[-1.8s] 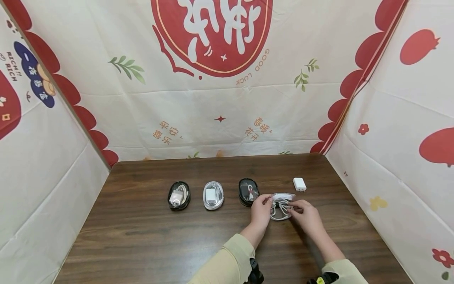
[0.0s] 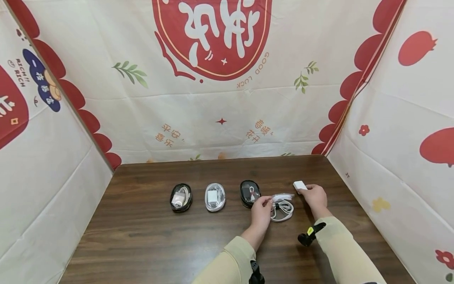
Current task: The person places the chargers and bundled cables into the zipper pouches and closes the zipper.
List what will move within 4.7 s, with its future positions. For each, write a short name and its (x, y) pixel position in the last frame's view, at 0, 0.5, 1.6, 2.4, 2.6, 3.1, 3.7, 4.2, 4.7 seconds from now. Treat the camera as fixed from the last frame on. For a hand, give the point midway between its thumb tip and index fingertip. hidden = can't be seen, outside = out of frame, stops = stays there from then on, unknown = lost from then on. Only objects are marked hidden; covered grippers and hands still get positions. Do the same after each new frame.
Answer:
white charger block: (299, 186) (297, 192) (289, 208) (283, 209) stops
left hand: (281, 199) (280, 200) (280, 199) (282, 200) (282, 202) (282, 211) (278, 209) (279, 203) (281, 202)
right hand: (310, 190) (308, 195) (300, 208) (293, 210) (295, 210) (306, 198) (300, 204) (302, 214) (307, 215)

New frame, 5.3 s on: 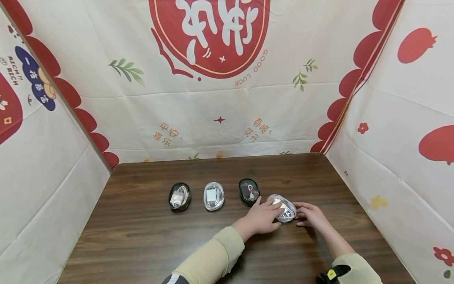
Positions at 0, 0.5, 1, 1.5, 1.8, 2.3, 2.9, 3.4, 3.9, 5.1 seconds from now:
white charger block: (279, 205) (279, 205) (279, 206) (280, 206) (280, 207) (280, 207) (281, 207) (283, 210) (286, 213) (287, 215)
right hand: (302, 207) (299, 209) (301, 212) (303, 211) (303, 214) (303, 223) (303, 222) (304, 215) (306, 209) (308, 219)

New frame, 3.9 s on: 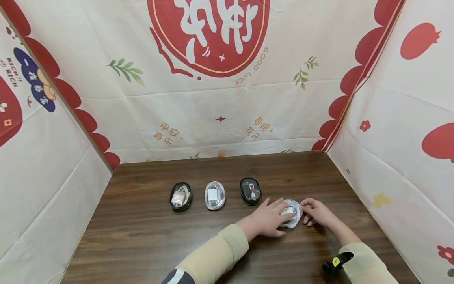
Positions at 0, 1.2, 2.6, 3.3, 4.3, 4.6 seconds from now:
right hand: (308, 208) (310, 218) (306, 213) (304, 207) (305, 212) (307, 214)

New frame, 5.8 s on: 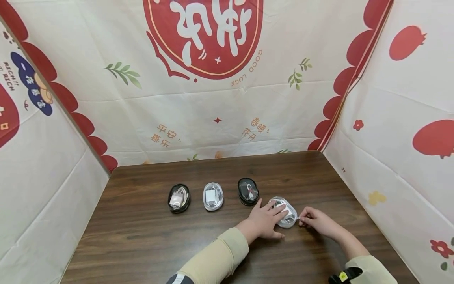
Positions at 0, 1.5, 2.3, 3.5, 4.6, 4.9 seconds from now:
right hand: (307, 219) (302, 205) (306, 213) (305, 215) (302, 203) (303, 205)

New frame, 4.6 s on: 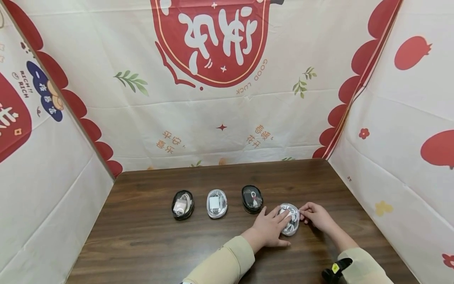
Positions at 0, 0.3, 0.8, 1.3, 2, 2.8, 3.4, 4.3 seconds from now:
white charger block: (284, 215) (285, 216) (285, 216) (285, 216) (286, 216) (285, 213) (284, 202) (286, 196)
white oval zipper pouch with clear lid: (287, 219) (288, 220) (288, 220) (288, 219) (288, 219) (288, 216) (287, 203) (289, 197)
right hand: (307, 212) (308, 213) (310, 217) (308, 219) (309, 222) (304, 227) (305, 211) (307, 204)

